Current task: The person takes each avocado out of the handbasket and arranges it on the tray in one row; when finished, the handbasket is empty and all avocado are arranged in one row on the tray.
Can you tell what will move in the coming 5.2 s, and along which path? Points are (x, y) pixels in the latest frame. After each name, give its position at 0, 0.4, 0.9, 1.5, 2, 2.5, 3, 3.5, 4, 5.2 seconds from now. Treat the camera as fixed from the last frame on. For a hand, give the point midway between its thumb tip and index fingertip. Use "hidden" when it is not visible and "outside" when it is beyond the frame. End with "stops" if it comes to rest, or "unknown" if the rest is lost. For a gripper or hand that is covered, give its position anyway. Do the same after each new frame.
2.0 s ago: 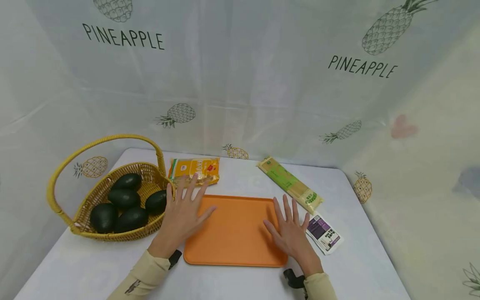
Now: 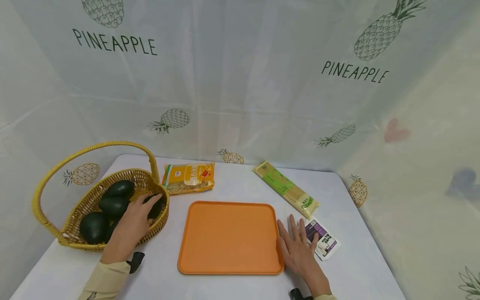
dark green avocado: (156, 206) (154, 206) (154, 206) (154, 196) (166, 195) (181, 206) (191, 218) (193, 223) (195, 223) (200, 220)
left hand: (154, 210) (153, 210) (153, 209) (152, 197) (167, 196) (183, 208) (195, 222) (195, 226) (196, 225) (198, 222)

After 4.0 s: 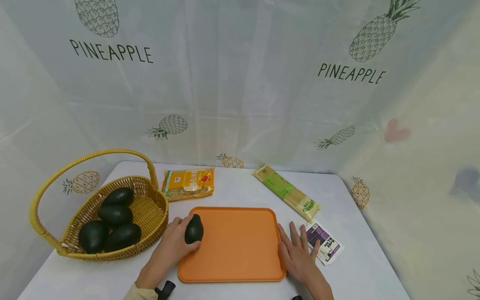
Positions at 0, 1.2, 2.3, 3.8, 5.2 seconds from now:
dark green avocado: (193, 230) (200, 226) (204, 222) (195, 227) (195, 225)
left hand: (196, 232) (197, 229) (209, 225) (198, 231) (198, 225)

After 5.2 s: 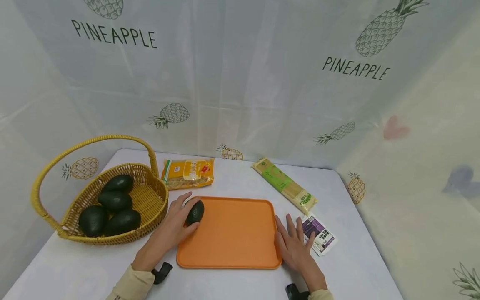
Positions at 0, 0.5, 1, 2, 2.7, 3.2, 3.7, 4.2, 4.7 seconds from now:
dark green avocado: (122, 223) (122, 223) (122, 223) (125, 218) (127, 217) (129, 216) (133, 207) (138, 201) (149, 201)
left hand: (198, 214) (192, 212) (174, 207) (131, 212) (132, 213) (136, 217) (139, 207) (144, 202) (155, 200)

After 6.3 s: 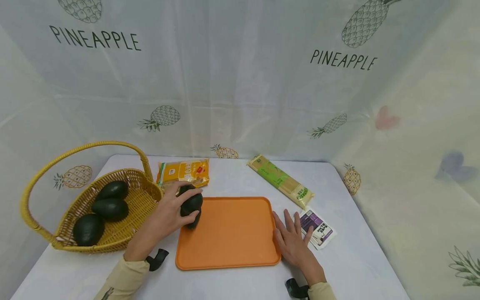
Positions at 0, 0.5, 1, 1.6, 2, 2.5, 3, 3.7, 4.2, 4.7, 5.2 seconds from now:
dark green avocado: (191, 201) (199, 203) (206, 207) (209, 210) stops
left hand: (199, 203) (207, 208) (213, 212) (215, 217) (216, 219) (217, 222) (218, 222) (210, 210) (195, 209) (171, 209) (144, 204)

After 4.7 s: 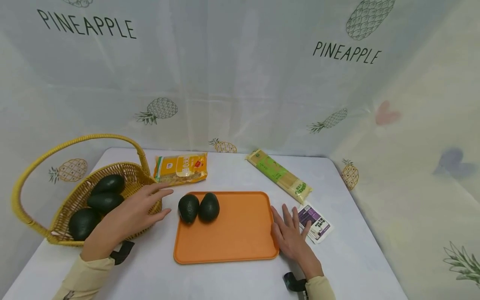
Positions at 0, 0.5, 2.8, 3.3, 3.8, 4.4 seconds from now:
dark green avocado: (84, 223) (84, 223) hidden hidden hidden (113, 207)
left hand: (168, 204) (141, 199) unknown

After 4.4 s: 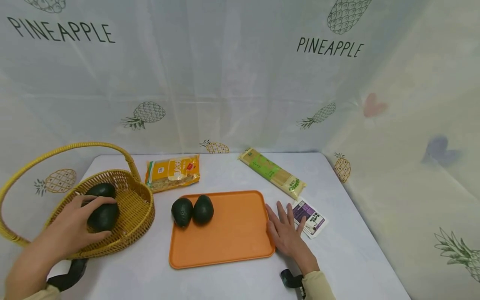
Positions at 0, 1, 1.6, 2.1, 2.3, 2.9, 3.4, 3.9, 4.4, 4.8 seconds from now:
dark green avocado: (102, 216) (132, 211) (152, 206) (164, 203) (169, 204) (183, 204) (195, 203) (203, 202) (210, 202) (217, 202)
left hand: (108, 220) (138, 218) (158, 214) (169, 210) (174, 210) (189, 210) (201, 209) (209, 209) (217, 210) (224, 210)

